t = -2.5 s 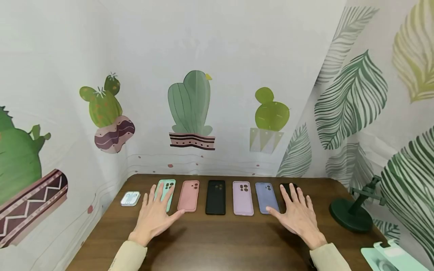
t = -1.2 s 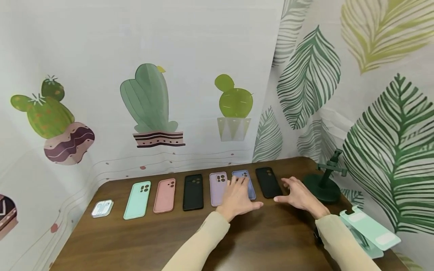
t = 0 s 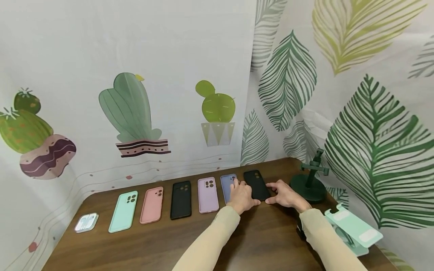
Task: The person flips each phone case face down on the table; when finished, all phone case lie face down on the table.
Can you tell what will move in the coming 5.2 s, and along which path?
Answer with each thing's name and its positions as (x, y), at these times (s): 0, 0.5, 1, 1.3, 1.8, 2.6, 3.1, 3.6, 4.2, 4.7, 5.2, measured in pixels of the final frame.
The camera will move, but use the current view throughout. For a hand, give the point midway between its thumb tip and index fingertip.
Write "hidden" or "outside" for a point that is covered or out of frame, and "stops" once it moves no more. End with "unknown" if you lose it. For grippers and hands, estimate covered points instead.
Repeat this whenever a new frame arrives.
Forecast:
left hand: (256, 199) (257, 196) (258, 198) (258, 201) (260, 187) (257, 190) (254, 181) (257, 197) (258, 199) (247, 195) (233, 196)
right hand: (268, 194) (269, 194) (269, 193) (269, 192) (267, 190) (262, 193) (262, 196) (269, 196) (270, 195) (262, 193) (243, 198)

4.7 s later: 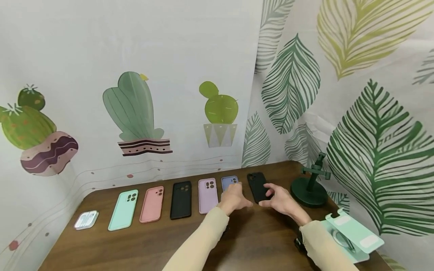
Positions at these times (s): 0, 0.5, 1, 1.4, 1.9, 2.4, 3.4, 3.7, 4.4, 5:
left hand: (248, 197) (234, 198) (232, 204) (232, 203) (232, 205) (232, 204) (242, 194) (243, 195) (235, 193) (228, 190)
right hand: (263, 195) (244, 200) (243, 202) (243, 202) (243, 203) (242, 202) (243, 198) (242, 196) (237, 202) (237, 202)

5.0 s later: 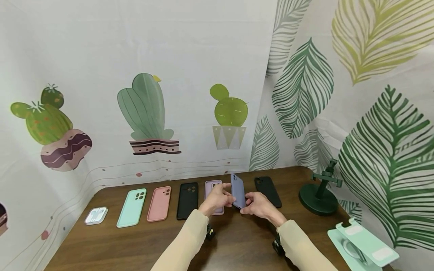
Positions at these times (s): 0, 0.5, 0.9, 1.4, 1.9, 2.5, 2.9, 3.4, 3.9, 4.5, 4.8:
left hand: (235, 192) (236, 204) (237, 208) (237, 208) (229, 204) (212, 204) (214, 210) stops
right hand: (244, 205) (246, 205) (247, 205) (248, 205) (239, 204) (221, 209) (221, 211) (222, 208) (223, 208) (226, 206) (225, 205)

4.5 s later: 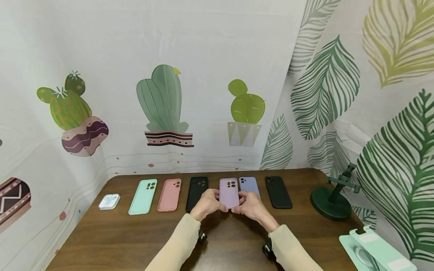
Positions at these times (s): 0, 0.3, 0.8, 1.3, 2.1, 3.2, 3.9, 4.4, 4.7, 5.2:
left hand: (225, 203) (224, 204) (224, 204) (230, 204) (233, 200) (221, 190) (221, 208) (222, 209) (222, 209) (215, 203)
right hand: (236, 203) (236, 202) (235, 200) (236, 201) (228, 206) stops

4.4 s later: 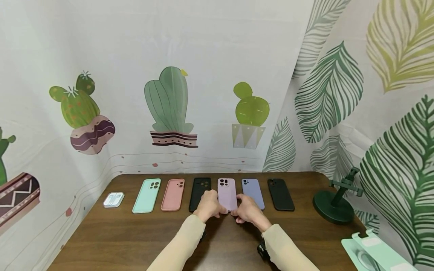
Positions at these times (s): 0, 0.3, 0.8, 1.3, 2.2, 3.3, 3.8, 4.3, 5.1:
left hand: (225, 210) (225, 210) (218, 203) (194, 203) (196, 208) (195, 204) stops
right hand: (235, 206) (234, 206) (233, 205) (215, 205) (207, 205) (205, 207) (205, 204) stops

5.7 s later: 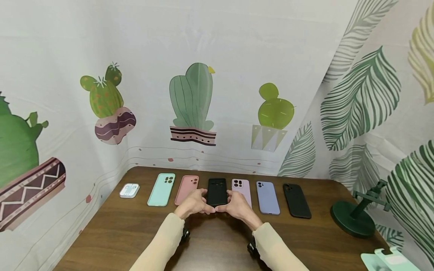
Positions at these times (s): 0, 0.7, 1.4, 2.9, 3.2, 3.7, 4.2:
left hand: (211, 202) (213, 204) (220, 203) (212, 200) (213, 200) (210, 203) (209, 204)

